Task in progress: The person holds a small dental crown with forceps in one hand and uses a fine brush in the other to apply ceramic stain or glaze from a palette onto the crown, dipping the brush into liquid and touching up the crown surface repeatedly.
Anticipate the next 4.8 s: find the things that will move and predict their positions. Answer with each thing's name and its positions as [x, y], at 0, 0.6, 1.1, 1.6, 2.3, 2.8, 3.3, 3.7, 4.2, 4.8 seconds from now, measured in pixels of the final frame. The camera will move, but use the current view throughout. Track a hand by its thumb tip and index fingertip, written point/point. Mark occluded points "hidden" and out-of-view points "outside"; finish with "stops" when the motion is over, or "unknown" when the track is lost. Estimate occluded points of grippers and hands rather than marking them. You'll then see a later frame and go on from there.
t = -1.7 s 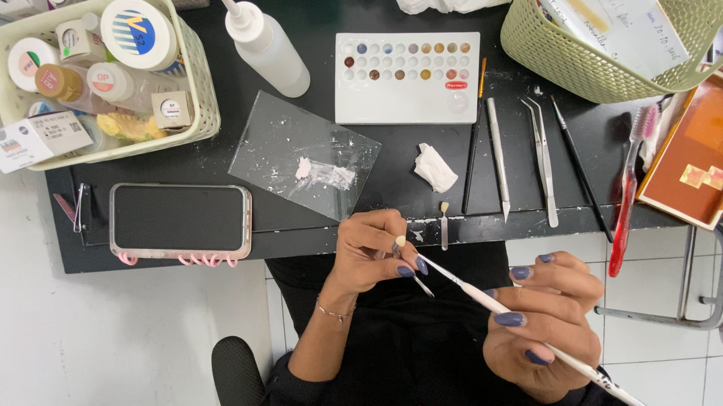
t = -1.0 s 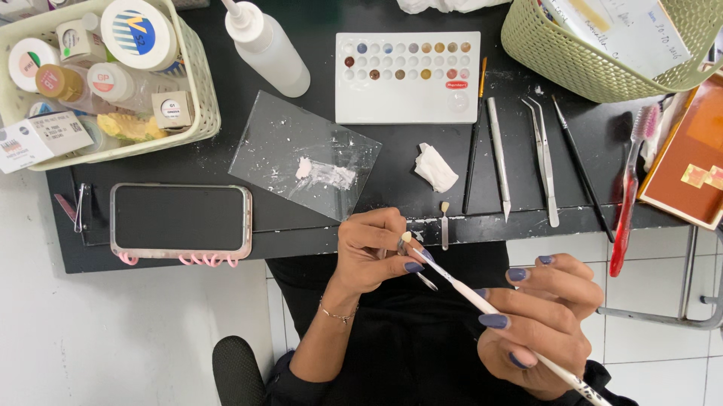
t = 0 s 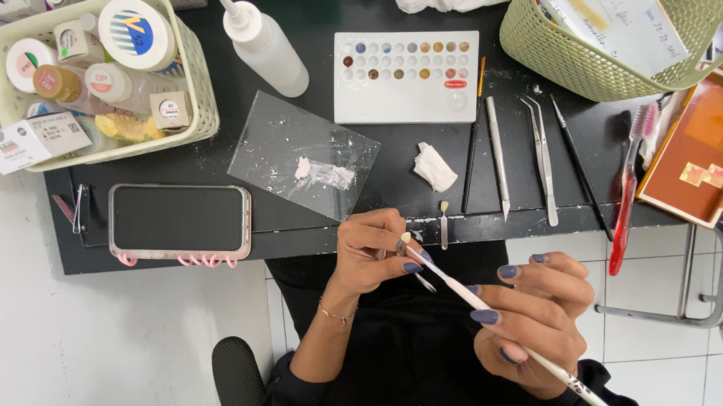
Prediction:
fine brush with white handle: [496, 316] [502, 321] [522, 321] [512, 326] [530, 342] [521, 352] [521, 353] [521, 354] [522, 358] [509, 353]
metal forceps with dental crown: [416, 268] [416, 269] [415, 265] [417, 274] [419, 276] [428, 289] [428, 291] [428, 291] [429, 296] [442, 305]
left hand: [417, 267]/[416, 251] [417, 267]/[416, 251] [428, 263]/[422, 242] [435, 272]/[428, 248] [438, 278]/[431, 253] [436, 280]/[437, 260] [437, 283]/[440, 264] [435, 283]/[437, 265] [436, 289]/[437, 268] [439, 296]/[445, 284]
right hand: [498, 338]/[497, 316] [510, 340]/[504, 316] [551, 346]/[530, 325] [555, 372]/[531, 335] [587, 380]/[570, 358] [552, 372]/[549, 371] [567, 379]/[551, 368] [561, 373]/[554, 364] [559, 370]/[554, 371] [550, 386]/[540, 373]

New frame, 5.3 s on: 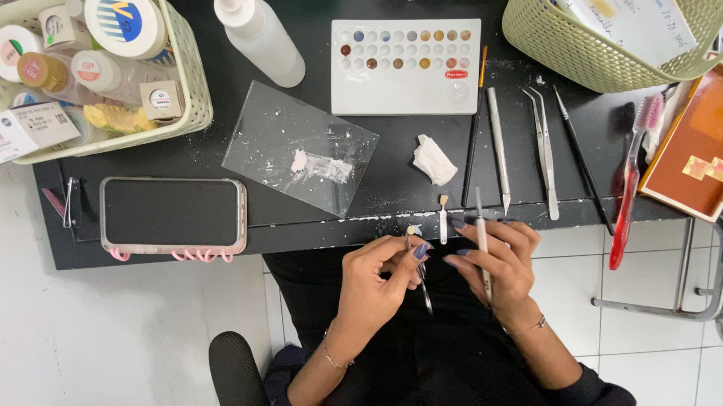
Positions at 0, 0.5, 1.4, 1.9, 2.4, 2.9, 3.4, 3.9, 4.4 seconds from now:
fine brush with white handle: [483, 250] [489, 274] [452, 287] [453, 286] [474, 269] [505, 268] [503, 268] [505, 269] [492, 253]
metal forceps with dental crown: [419, 271] [422, 270] [421, 270] [421, 267] [398, 258] [391, 268] [395, 269] [397, 269] [382, 271]
tooth shade guide tab: [443, 220] [457, 232] [431, 254] [430, 246] [434, 236] [447, 270] [446, 270] [447, 271] [444, 221]
left hand: [422, 250]/[426, 245] [424, 250]/[426, 246] [420, 252]/[422, 244] [418, 248]/[422, 240] [414, 257]/[419, 242] [390, 271]/[398, 259] [393, 275]/[400, 262] [394, 276]/[401, 262] [397, 269]/[396, 252]
right hand: [444, 259]/[468, 252] [462, 265]/[475, 274] [430, 279]/[440, 287] [430, 278]/[442, 284] [449, 259]/[460, 265] [477, 271]/[492, 274] [477, 270]/[488, 274] [479, 270]/[491, 276] [467, 247]/[478, 250]

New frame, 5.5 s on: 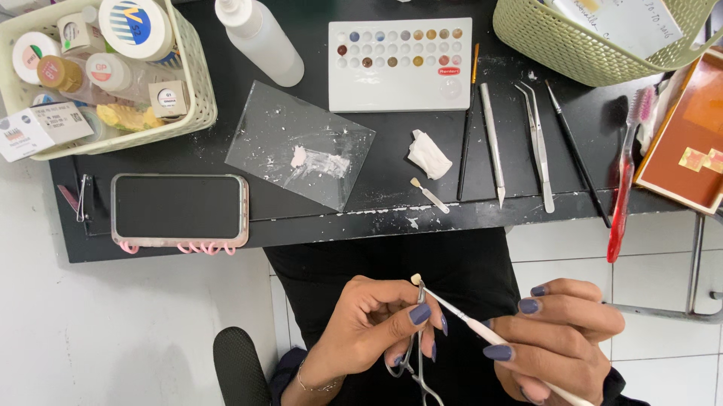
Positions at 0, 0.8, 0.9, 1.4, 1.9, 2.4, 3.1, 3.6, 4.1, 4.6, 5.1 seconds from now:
fine brush with white handle: [497, 341] [493, 347] [491, 353] [478, 345] [516, 346] [515, 351] [515, 346] [543, 341] [504, 344] [515, 378] [507, 373]
metal forceps with dental crown: [419, 338] [429, 336] [431, 333] [436, 332] [428, 328] [427, 342] [427, 342] [412, 317] [422, 315] [426, 314] [428, 317]
left hand: [422, 307]/[436, 323] [426, 309]/[429, 318] [427, 308]/[431, 315] [431, 310]/[434, 314] [423, 296]/[446, 309] [430, 317]/[450, 331] [430, 320]/[450, 332] [415, 291]/[441, 308] [407, 295]/[427, 311] [418, 310]/[434, 315] [419, 311]/[435, 316]
right hand: [517, 371]/[499, 345] [484, 362]/[490, 364] [486, 353]/[494, 364] [486, 363]/[486, 364] [553, 392]/[520, 357] [550, 382]/[513, 354] [562, 396]/[526, 352] [601, 395]/[561, 348] [540, 365]/[513, 348] [548, 392]/[539, 388] [528, 389]/[526, 388]

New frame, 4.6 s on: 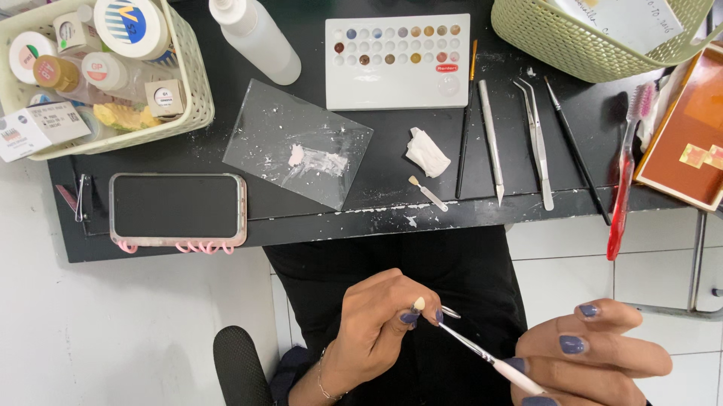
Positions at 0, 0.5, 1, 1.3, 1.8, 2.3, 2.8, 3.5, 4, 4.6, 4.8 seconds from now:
fine brush with white handle: [514, 376] [506, 371] [505, 370] [546, 358] [578, 285] [555, 239] [543, 207] [530, 190] [516, 139] [496, 111] [496, 99]
metal forceps with dental crown: [425, 312] [426, 315] [426, 314] [419, 313] [366, 230] [370, 225] [372, 208] [374, 212] [379, 212] [382, 227] [383, 228]
left hand: [416, 308]/[433, 313] [418, 309]/[434, 314] [416, 310]/[433, 314] [407, 298]/[426, 299] [350, 192]/[360, 212] [354, 185]/[364, 205] [355, 163]/[371, 184] [362, 164]/[377, 189] [366, 165]/[381, 190] [374, 176]/[388, 203] [375, 176]/[389, 205]
right hand: [546, 390]/[538, 386] [527, 387]/[525, 385] [524, 382]/[526, 386] [587, 384]/[579, 373] [578, 284]/[608, 291] [551, 230]/[556, 224] [546, 215]/[549, 207] [553, 219]/[554, 209] [527, 166]/[526, 152] [503, 133]/[497, 109] [500, 109]/[508, 96]

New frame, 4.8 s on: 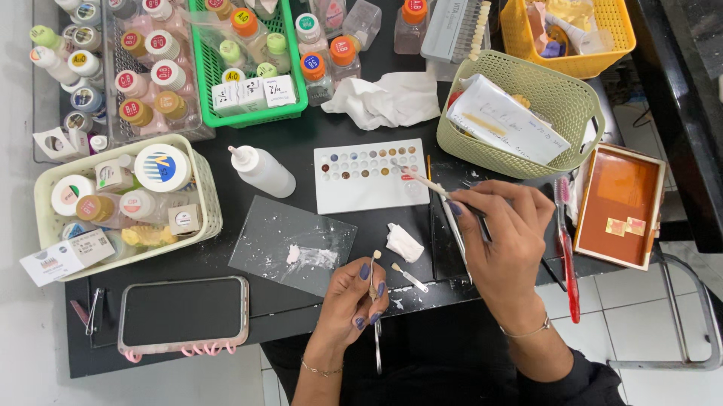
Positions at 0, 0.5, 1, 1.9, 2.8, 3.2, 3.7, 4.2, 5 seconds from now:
fine brush with white handle: [452, 197] [451, 196] [453, 188] [485, 231] [475, 296] [480, 297] [465, 299] [450, 206] [452, 176]
right hand: [457, 204]/[461, 195] [455, 209]/[455, 195] [446, 193]/[447, 181] [519, 258]/[519, 244] [497, 319]/[501, 315] [500, 322]/[506, 319] [482, 323]/[488, 321] [464, 227]/[466, 217] [461, 179]/[462, 173]

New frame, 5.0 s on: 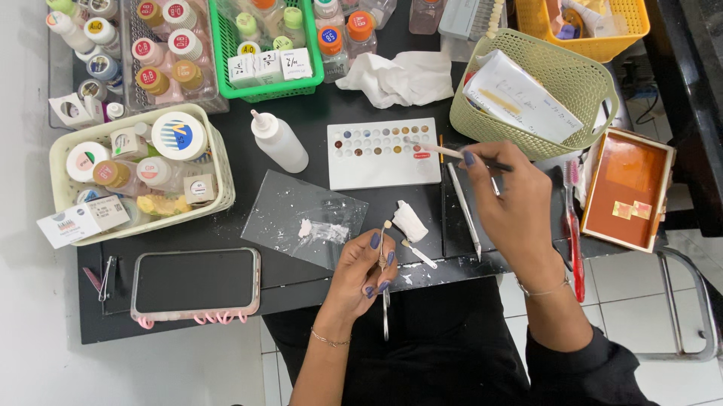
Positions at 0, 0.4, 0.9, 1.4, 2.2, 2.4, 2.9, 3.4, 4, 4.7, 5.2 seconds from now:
fine brush with white handle: [463, 156] [490, 244] [479, 262] [476, 266] [501, 273] [488, 265] [477, 264] [499, 255] [466, 186] [461, 176] [445, 185]
right hand: [472, 159]/[474, 154] [526, 263]/[518, 248] [518, 278]/[506, 267] [508, 286]/[504, 271] [543, 296]/[539, 283] [521, 289]/[518, 275] [504, 287]/[502, 272] [533, 277]/[531, 270] [485, 209]/[487, 195] [472, 194]/[475, 176] [458, 205]/[467, 194]

